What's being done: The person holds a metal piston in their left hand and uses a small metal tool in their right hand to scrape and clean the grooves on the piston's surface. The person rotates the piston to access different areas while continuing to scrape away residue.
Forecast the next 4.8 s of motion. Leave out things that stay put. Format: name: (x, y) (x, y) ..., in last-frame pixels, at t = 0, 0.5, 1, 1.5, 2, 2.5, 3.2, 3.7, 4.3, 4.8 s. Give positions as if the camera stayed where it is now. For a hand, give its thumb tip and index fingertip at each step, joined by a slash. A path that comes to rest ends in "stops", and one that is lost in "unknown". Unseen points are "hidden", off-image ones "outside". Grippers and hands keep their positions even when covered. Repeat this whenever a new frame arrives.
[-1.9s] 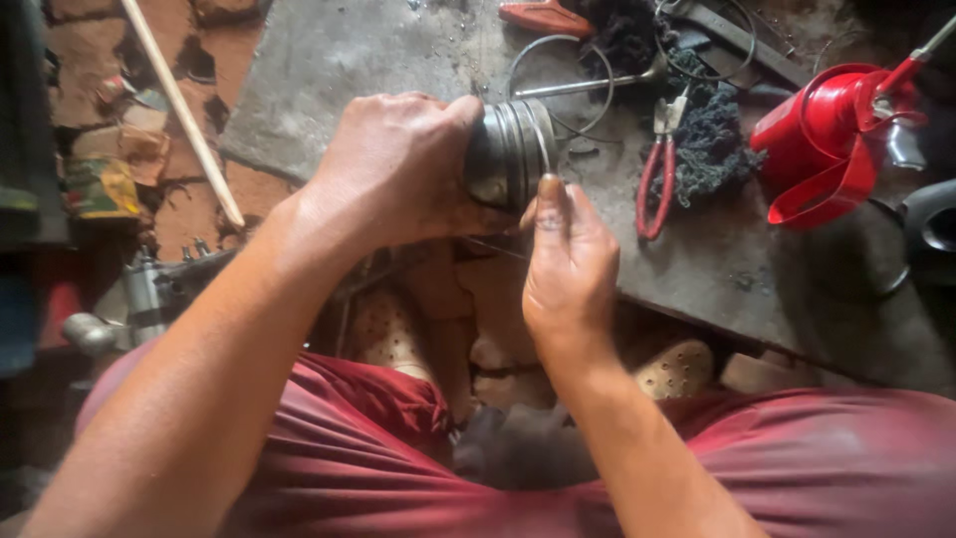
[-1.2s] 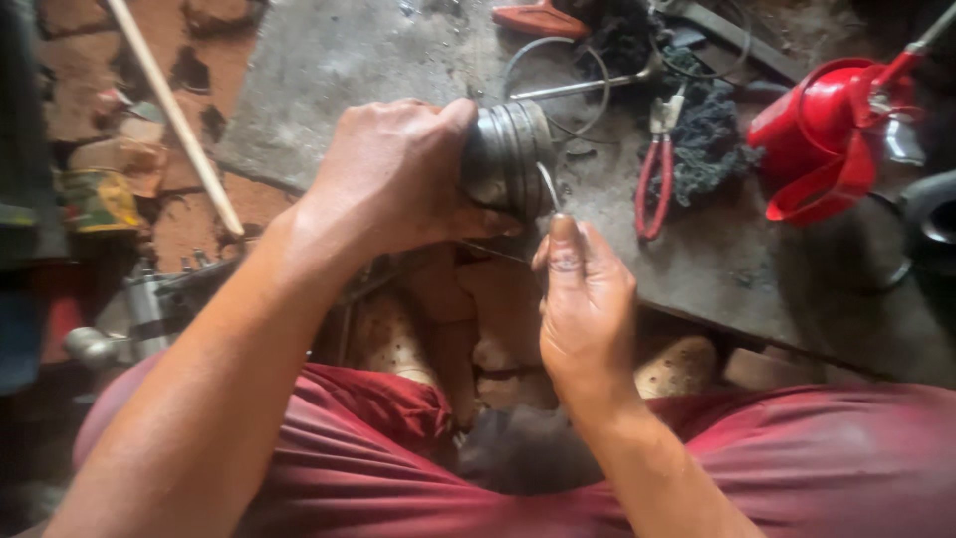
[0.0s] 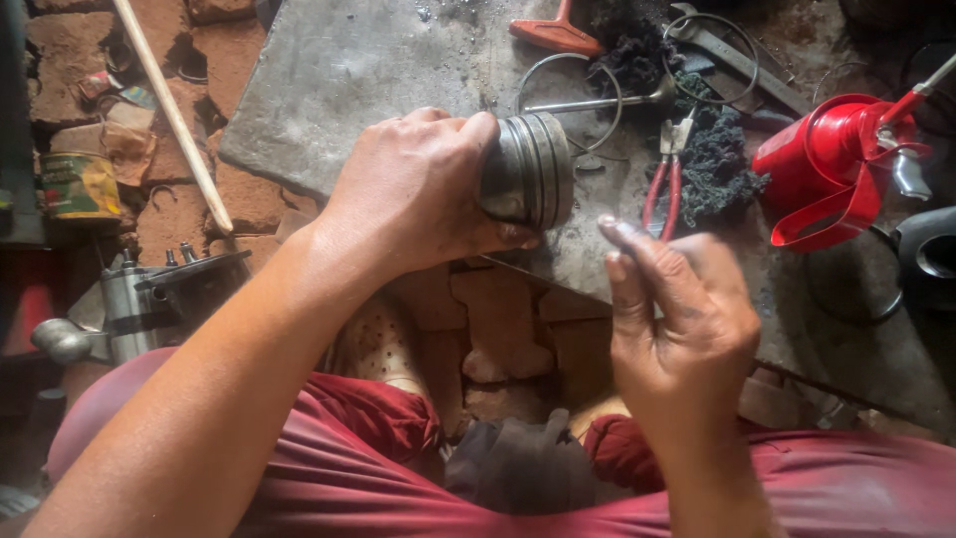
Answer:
curved piston ring piece (scraper): (623, 239) (615, 214) (609, 210) (583, 212) (556, 214) (568, 207) (562, 202) (561, 197) (557, 180) (560, 185)
right hand: (615, 255)/(623, 221) (708, 229)/(605, 222) (595, 241)/(630, 206) (584, 243)/(603, 236) (550, 257)/(574, 247) (566, 237)/(542, 243) (562, 231)/(543, 240) (563, 222)/(543, 236) (555, 205)/(537, 216) (556, 210)/(537, 224)

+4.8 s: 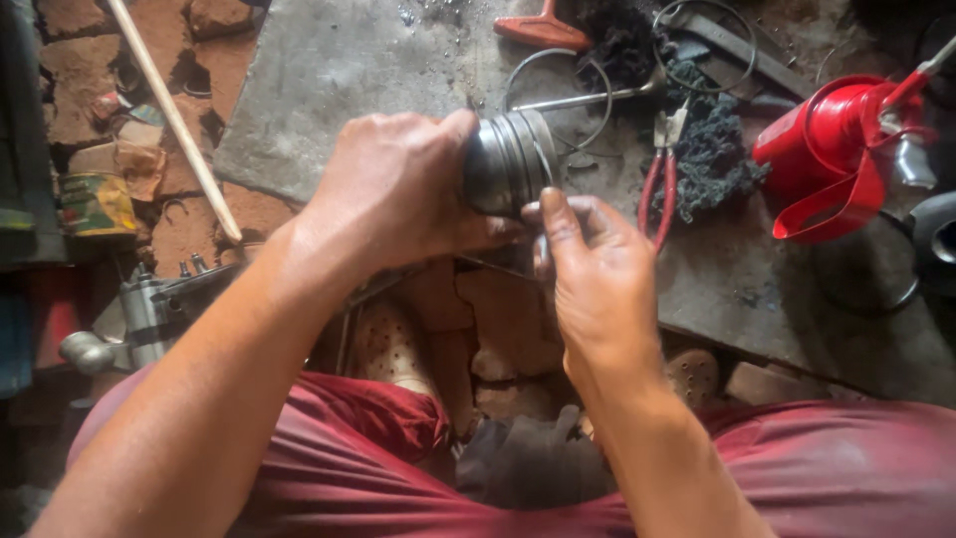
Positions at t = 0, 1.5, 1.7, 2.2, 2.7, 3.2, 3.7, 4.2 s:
left hand: (517, 237)/(452, 152) (517, 240)/(458, 151) (519, 238)/(455, 149) (520, 235)/(450, 146) (521, 234)/(453, 147) (519, 230)/(448, 146) (514, 226)/(455, 140) (522, 226)/(455, 133)
right hand: (546, 199)/(529, 215) (543, 183)/(532, 205) (555, 209)/(544, 225) (549, 203)/(538, 226) (549, 196)/(535, 219) (555, 221)/(539, 233) (554, 207)/(539, 222) (557, 209)/(539, 222)

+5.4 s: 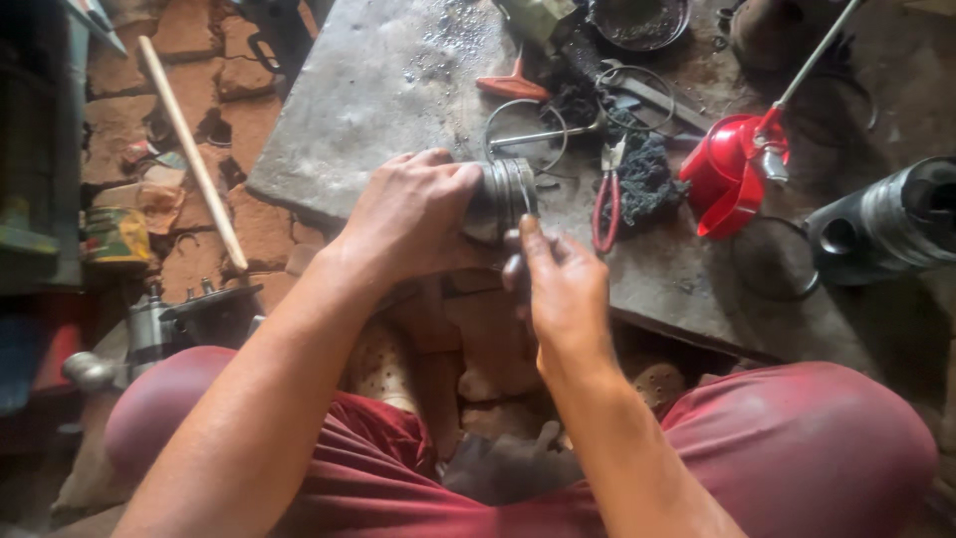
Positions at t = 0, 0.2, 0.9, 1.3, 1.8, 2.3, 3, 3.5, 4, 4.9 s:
left hand: (485, 254)/(460, 195) (479, 256)/(463, 198) (488, 260)/(463, 202) (475, 249)/(466, 199) (460, 235)/(462, 197) (461, 247)/(462, 194) (463, 246)/(456, 188) (460, 251)/(464, 201) (454, 222)/(463, 205) (480, 251)/(462, 182)
right hand: (525, 223)/(510, 240) (532, 226)/(515, 242) (525, 226)/(511, 241) (540, 220)/(516, 231) (526, 215)/(499, 228) (522, 217)/(498, 230) (523, 239)/(501, 240) (525, 217)/(528, 224) (521, 209)/(527, 216) (522, 239)/(530, 245)

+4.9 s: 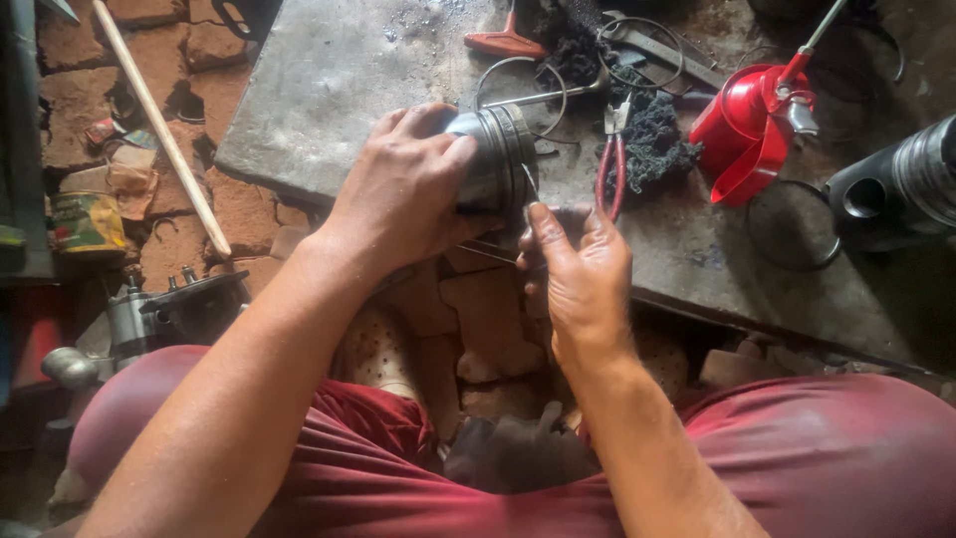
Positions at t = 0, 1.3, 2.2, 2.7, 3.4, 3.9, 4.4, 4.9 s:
curved piston ring piece (scraper): (533, 190) (529, 197) (536, 178) (533, 154) (536, 158) (536, 159) (532, 182) (527, 182)
left hand: (486, 224)/(465, 147) (469, 222)/(438, 137) (477, 233)/(448, 140) (483, 232)/(449, 139) (481, 233)/(452, 140) (488, 229)/(448, 138) (479, 246)/(449, 155) (482, 207)/(490, 104)
right hand: (533, 211)/(542, 217) (529, 220)/(537, 227) (533, 195)/(541, 205) (531, 170)/(539, 184) (534, 175)/(539, 192) (532, 177)/(540, 192) (529, 202)/(536, 214) (520, 201)/(525, 211)

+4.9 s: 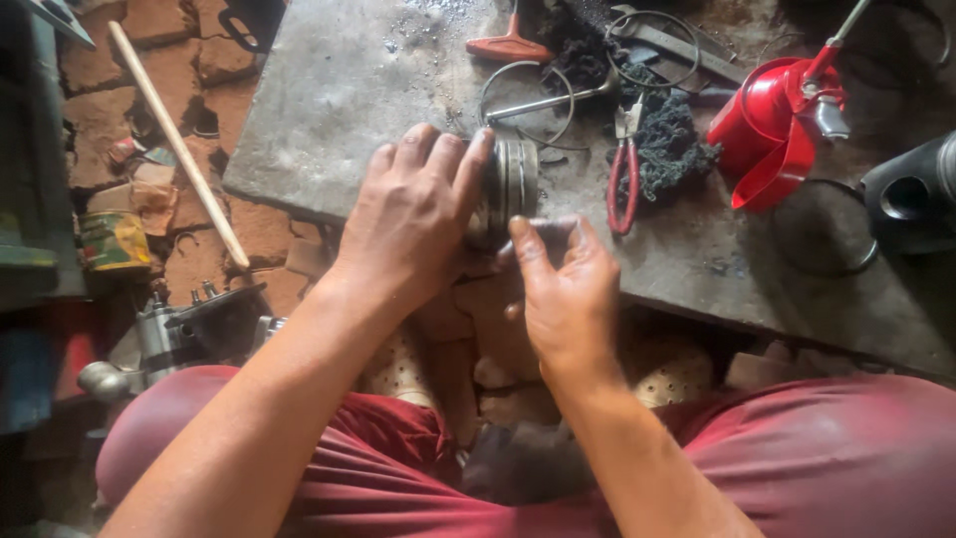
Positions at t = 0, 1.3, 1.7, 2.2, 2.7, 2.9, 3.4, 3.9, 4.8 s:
left hand: (478, 226)/(480, 125) (456, 255)/(474, 122) (459, 257)/(474, 120) (470, 247)/(462, 138) (467, 274)/(470, 138) (471, 268)/(467, 151) (468, 270)/(464, 154) (474, 256)/(463, 126) (474, 252)/(478, 133)
right hand: (515, 221)/(521, 231) (524, 228)/(533, 240) (526, 227)/(534, 238) (536, 214)/(545, 225) (531, 226)/(540, 239) (538, 231)/(549, 243) (527, 216)/(538, 225) (529, 234)/(540, 247) (538, 222)/(547, 237)

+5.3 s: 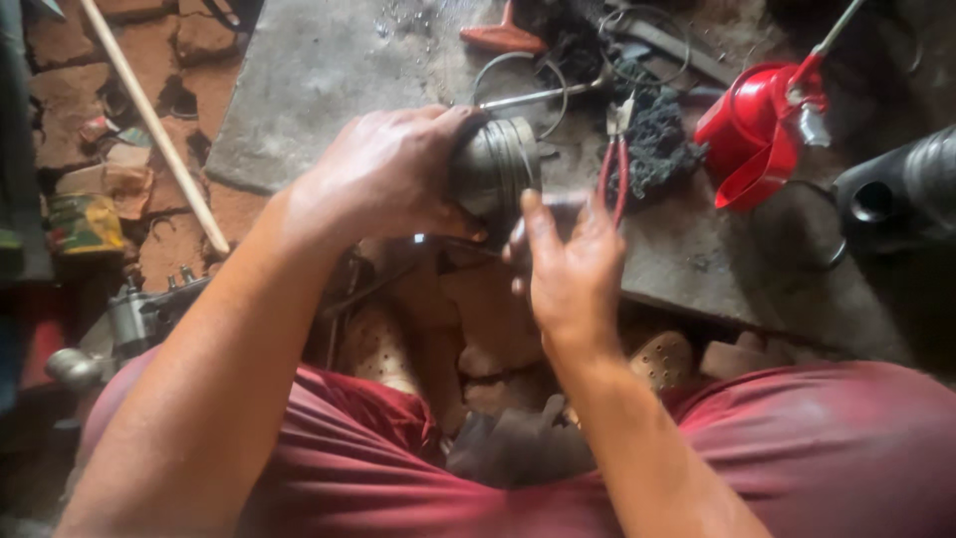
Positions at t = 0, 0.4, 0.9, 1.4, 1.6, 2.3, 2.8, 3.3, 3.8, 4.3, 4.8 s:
curved piston ring piece (scraper): (529, 178) (520, 194) (513, 189) (506, 194) (499, 187) (505, 187) (505, 188) (506, 171) (507, 186) stops
right hand: (526, 201)/(536, 211) (518, 215)/(526, 224) (512, 208)/(520, 222) (506, 221)/(524, 202) (503, 221)/(509, 196) (517, 219)/(516, 191) (522, 223)/(520, 194) (523, 208)/(518, 179) (525, 222)/(520, 194) (527, 217)/(527, 192) (519, 223)/(521, 196)

